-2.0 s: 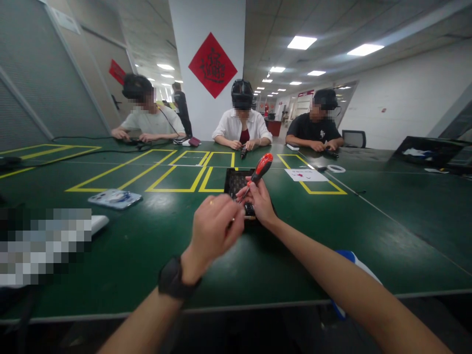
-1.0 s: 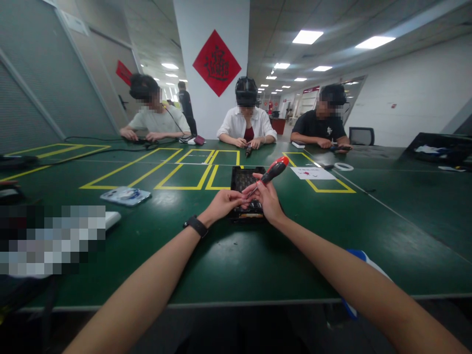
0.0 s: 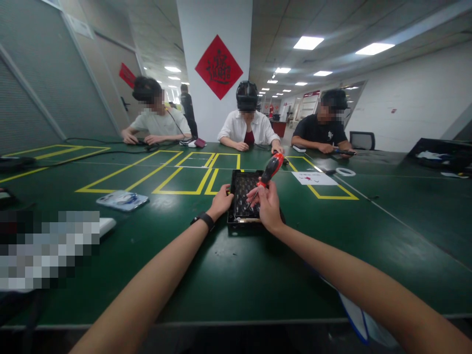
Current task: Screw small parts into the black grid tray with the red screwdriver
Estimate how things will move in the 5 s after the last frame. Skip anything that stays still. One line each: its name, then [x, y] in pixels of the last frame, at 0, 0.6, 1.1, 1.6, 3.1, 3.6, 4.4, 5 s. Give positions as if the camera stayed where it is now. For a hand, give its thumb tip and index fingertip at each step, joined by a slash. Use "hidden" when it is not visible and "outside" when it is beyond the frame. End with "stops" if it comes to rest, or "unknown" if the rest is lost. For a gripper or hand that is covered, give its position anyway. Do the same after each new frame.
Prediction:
red and black screwdriver: [264, 181] [256, 166] [255, 166] [254, 165] [254, 165] [259, 176] [260, 181] [260, 181]
left hand: [232, 196]/[232, 186] [232, 181]/[236, 179] [242, 186]/[242, 188] [244, 186]/[243, 187] [233, 184]/[235, 177] [234, 198]/[240, 191] [243, 206]/[246, 211] [245, 205]/[250, 210]
right hand: [261, 187]/[259, 182] [254, 169]/[254, 169] [253, 170]/[253, 167] [253, 167]/[253, 166] [255, 166]/[253, 167] [259, 180]/[257, 179] [260, 186]/[259, 183] [259, 186]/[259, 183]

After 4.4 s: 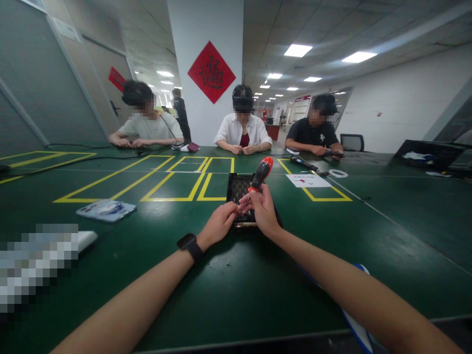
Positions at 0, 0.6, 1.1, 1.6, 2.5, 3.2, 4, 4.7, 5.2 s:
red and black screwdriver: [254, 187] [252, 188] [253, 189] [254, 190] [256, 192] [255, 190] [256, 190] [275, 199] [272, 200]
left hand: [236, 212]/[239, 218] [238, 211]/[243, 217] [242, 214]/[241, 214] [243, 214]/[240, 215] [241, 215]/[242, 214] [241, 214]/[243, 216] [243, 217]/[241, 216] [227, 208]/[230, 196] [224, 208]/[228, 197]
right hand: [253, 191]/[253, 188] [253, 192]/[252, 188] [253, 191]/[248, 184] [254, 191]/[249, 184] [253, 193]/[249, 186] [253, 193]/[246, 188] [251, 194]/[247, 189] [273, 201]/[280, 206] [243, 199]/[248, 199]

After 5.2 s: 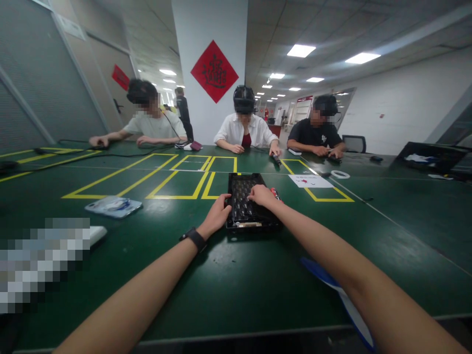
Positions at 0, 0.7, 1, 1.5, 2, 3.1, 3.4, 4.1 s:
right hand: [248, 198]/[252, 197] [253, 209]/[251, 205] [254, 214]/[253, 212] [255, 215]/[251, 217] [254, 217]/[253, 218] [256, 215]/[251, 215] [256, 219]/[250, 217] [257, 220]/[251, 219]

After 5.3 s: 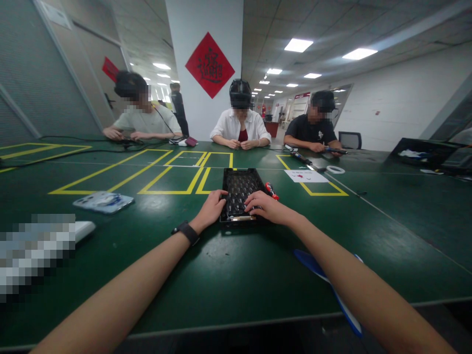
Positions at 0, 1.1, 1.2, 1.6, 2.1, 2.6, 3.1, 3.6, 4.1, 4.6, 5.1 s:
red and black screwdriver: [273, 194] [273, 194] [273, 194] [273, 194] [275, 197] [276, 196] [270, 176] [264, 177] [261, 178] stops
left hand: [224, 199]/[228, 195] [224, 199]/[229, 194] [224, 199]/[229, 194] [224, 199]/[228, 194] [223, 200]/[227, 194] [223, 201]/[226, 194] [225, 198]/[226, 191] [238, 200]/[240, 195] [252, 206]/[253, 207] [252, 209]/[251, 208] [252, 207]/[248, 205]
right hand: [251, 213]/[245, 213] [251, 213]/[245, 213] [251, 213]/[245, 213] [250, 214]/[246, 213] [275, 193]/[277, 194] [275, 198]/[278, 201] [261, 185]/[260, 182] [257, 189]/[254, 186] stops

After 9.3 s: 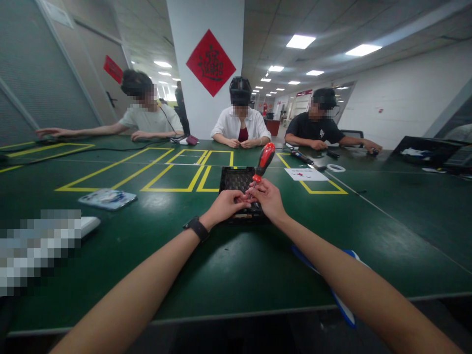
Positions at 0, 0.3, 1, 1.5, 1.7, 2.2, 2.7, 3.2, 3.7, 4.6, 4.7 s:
red and black screwdriver: [257, 177] [259, 176] [255, 176] [254, 178] [253, 177] [253, 177] [255, 177] [254, 177] [255, 178] [260, 188] [260, 188]
left hand: [251, 205]/[247, 205] [250, 204]/[252, 202] [250, 203]/[253, 201] [251, 204]/[251, 201] [250, 202]/[252, 201] [250, 204]/[250, 203] [251, 204]/[249, 202] [250, 203]/[252, 202] [250, 204]/[249, 202] [235, 192]/[237, 191] [230, 190]/[232, 186]

